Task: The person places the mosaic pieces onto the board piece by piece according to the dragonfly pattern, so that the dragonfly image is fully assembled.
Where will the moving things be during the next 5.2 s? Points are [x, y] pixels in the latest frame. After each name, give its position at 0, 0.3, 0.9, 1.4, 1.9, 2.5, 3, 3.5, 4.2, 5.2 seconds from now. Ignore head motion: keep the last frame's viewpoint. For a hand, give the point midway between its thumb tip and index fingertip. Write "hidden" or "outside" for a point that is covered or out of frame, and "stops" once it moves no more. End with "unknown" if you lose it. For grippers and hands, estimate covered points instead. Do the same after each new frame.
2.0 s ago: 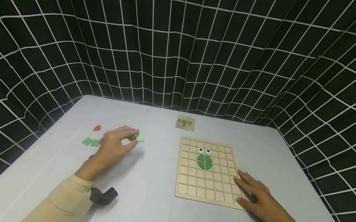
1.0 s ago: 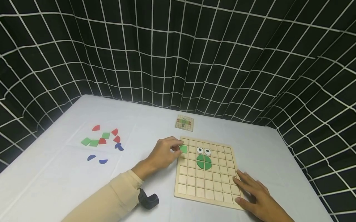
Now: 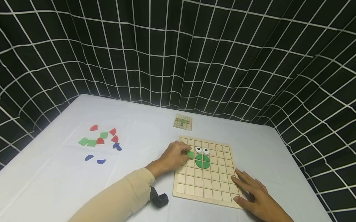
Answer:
green square tile: [103, 135] [103, 135] [103, 135] [103, 135] [103, 135] [103, 135] [103, 135] [105, 135] [107, 136] [109, 128]
left hand: [194, 153] [194, 153] [194, 153] [185, 146] [156, 137] [114, 127] [106, 131] [107, 134] [110, 136] [108, 127]

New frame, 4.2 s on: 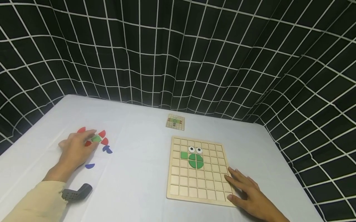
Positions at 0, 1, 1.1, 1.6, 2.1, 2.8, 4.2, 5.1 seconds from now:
green square tile: [96, 139] [98, 130] [99, 128] [123, 131] [155, 144] [181, 159] [185, 163] [184, 163]
left hand: [99, 138] [97, 129] [98, 127] [123, 131] [156, 143] [185, 157] [185, 163] [122, 133]

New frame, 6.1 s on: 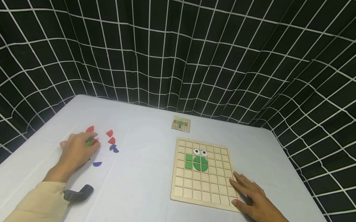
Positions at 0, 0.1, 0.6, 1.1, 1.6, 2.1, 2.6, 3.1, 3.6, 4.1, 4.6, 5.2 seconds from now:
red quarter-circle tile: [96, 142] [96, 142] [98, 142] [99, 141] [102, 142] [102, 143] [100, 142] [107, 136] [133, 140] [158, 145] [174, 149] [181, 153]
left hand: [101, 139] [102, 141] [103, 142] [102, 141] [101, 138] [103, 140] [107, 142] [114, 135] [141, 140] [167, 145] [183, 148] [189, 153]

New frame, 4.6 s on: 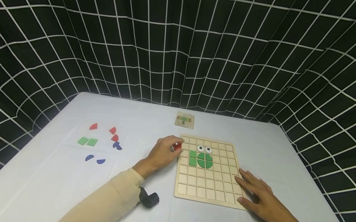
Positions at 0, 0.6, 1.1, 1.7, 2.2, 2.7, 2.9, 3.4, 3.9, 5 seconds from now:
red quarter-circle tile: [177, 147] [184, 151] stops
red quarter-circle tile: [93, 126] [93, 126] [93, 126] [93, 126] [93, 126] [93, 126] [93, 126] [93, 126] [94, 128] [96, 116]
left hand: [186, 146] [193, 150] [185, 152] [184, 148] [151, 132] [110, 118] [99, 116] [95, 122] [97, 127] [99, 115]

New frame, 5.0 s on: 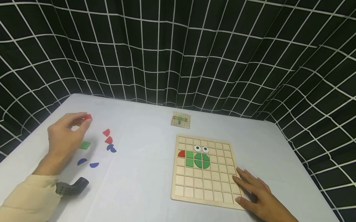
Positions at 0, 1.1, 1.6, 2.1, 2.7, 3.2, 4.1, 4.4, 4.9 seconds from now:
red quarter-circle tile: [88, 117] [158, 147] [174, 153] [180, 161] stops
left hand: [91, 116] [164, 147] [181, 153] [188, 160] [186, 161] [185, 160] [166, 144] [150, 140] [118, 135]

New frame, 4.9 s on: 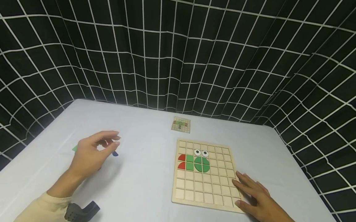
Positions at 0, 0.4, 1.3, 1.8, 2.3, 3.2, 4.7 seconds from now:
green square tile: [88, 148] [88, 148] [88, 149] [90, 141] [99, 134] [160, 140] [211, 162]
left hand: [121, 138] [93, 132] [90, 148] [90, 141] [100, 135] [163, 139] [216, 160]

